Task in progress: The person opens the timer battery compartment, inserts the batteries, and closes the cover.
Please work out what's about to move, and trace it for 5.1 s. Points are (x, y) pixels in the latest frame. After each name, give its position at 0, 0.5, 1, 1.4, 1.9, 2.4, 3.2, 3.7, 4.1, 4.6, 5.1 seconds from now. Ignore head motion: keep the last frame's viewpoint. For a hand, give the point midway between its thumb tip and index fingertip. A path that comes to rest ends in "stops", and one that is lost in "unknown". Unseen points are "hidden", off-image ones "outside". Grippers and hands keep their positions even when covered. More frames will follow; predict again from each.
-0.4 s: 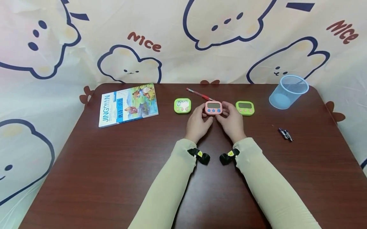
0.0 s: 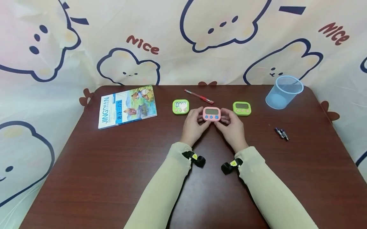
pink digital timer: (212, 114) (209, 127) (206, 143) (208, 144) (212, 148) (214, 149) (211, 152) (211, 151) (210, 147) (210, 144) (209, 141)
left hand: (203, 114) (200, 128) (198, 144) (200, 146) (204, 151) (206, 150) (211, 152) (209, 151) (204, 147) (199, 144) (194, 141)
right hand: (214, 115) (213, 130) (211, 145) (211, 147) (211, 149) (209, 151) (208, 152) (206, 153) (208, 150) (213, 146) (214, 146)

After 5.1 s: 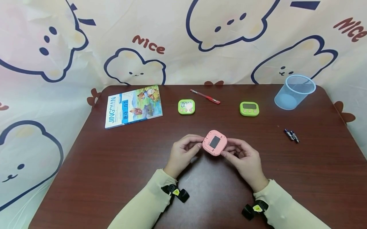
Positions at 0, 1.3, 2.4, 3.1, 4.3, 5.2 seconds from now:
pink digital timer: (214, 142) (216, 145) (216, 154) (216, 157) (216, 148) (216, 146)
pink battery cover: hidden (216, 138) (217, 147) (216, 147) (239, 137) (246, 137)
left hand: (199, 142) (204, 144) (211, 148) (211, 149) (209, 147) (208, 145)
right hand: (220, 147) (219, 147) (214, 148) (213, 148) (241, 135) (253, 134)

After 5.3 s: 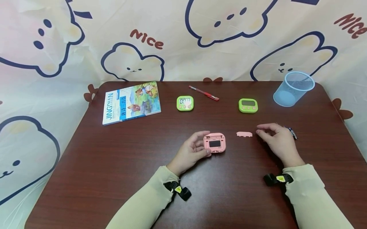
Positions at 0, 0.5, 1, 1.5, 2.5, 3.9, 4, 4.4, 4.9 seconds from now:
black AAA battery: (294, 133) (293, 133) (293, 133) (299, 131) (233, 134) (214, 139) stops
right hand: (255, 129) (286, 123) (291, 125) (294, 130) (230, 134) (231, 133) (236, 133) (244, 137) (241, 138)

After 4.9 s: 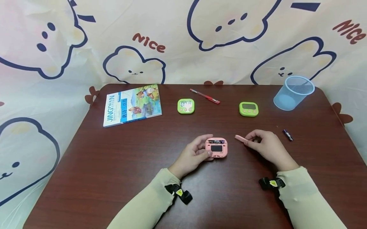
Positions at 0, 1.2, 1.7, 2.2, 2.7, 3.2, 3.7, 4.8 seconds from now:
pink battery cover: (241, 139) (215, 140) (214, 140) (214, 142) (211, 138) (212, 138) hidden hidden
left hand: (209, 145) (208, 144) (206, 140) (207, 142) (202, 139) (202, 140) (210, 145) (202, 139)
right hand: (242, 141) (217, 139) (214, 141) (214, 142) (211, 145) (210, 147) (209, 148) (213, 144)

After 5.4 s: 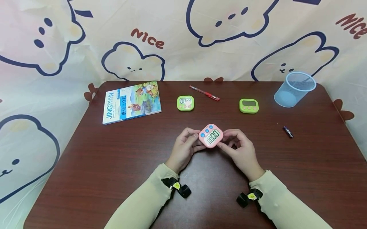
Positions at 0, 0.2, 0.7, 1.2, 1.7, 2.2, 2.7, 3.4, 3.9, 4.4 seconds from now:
pink digital timer: (211, 136) (212, 134) (214, 136) (215, 136) (212, 133) (213, 136) (212, 138) (212, 137) (214, 125) (215, 110)
left hand: (196, 134) (198, 134) (202, 135) (202, 136) (199, 136) (203, 135) (205, 138) (205, 137) (205, 127) (206, 112)
right hand: (217, 139) (218, 137) (213, 139) (214, 138) (216, 136) (214, 137) (214, 139) (214, 137) (216, 127) (217, 112)

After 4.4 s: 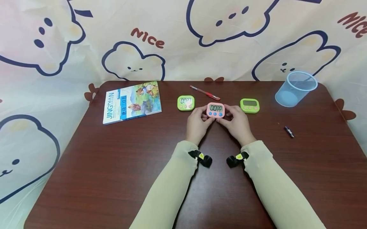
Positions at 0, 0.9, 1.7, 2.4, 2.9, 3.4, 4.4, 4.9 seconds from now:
green digital timer: (249, 106) (249, 106) (249, 106) (250, 105) (249, 105) (248, 109) (232, 124) (220, 135)
left hand: (207, 112) (207, 104) (209, 105) (236, 109) (240, 111) (237, 111) (224, 124) (211, 134)
right hand: (217, 112) (217, 105) (234, 107) (250, 106) (251, 106) (251, 107) (237, 124) (221, 136)

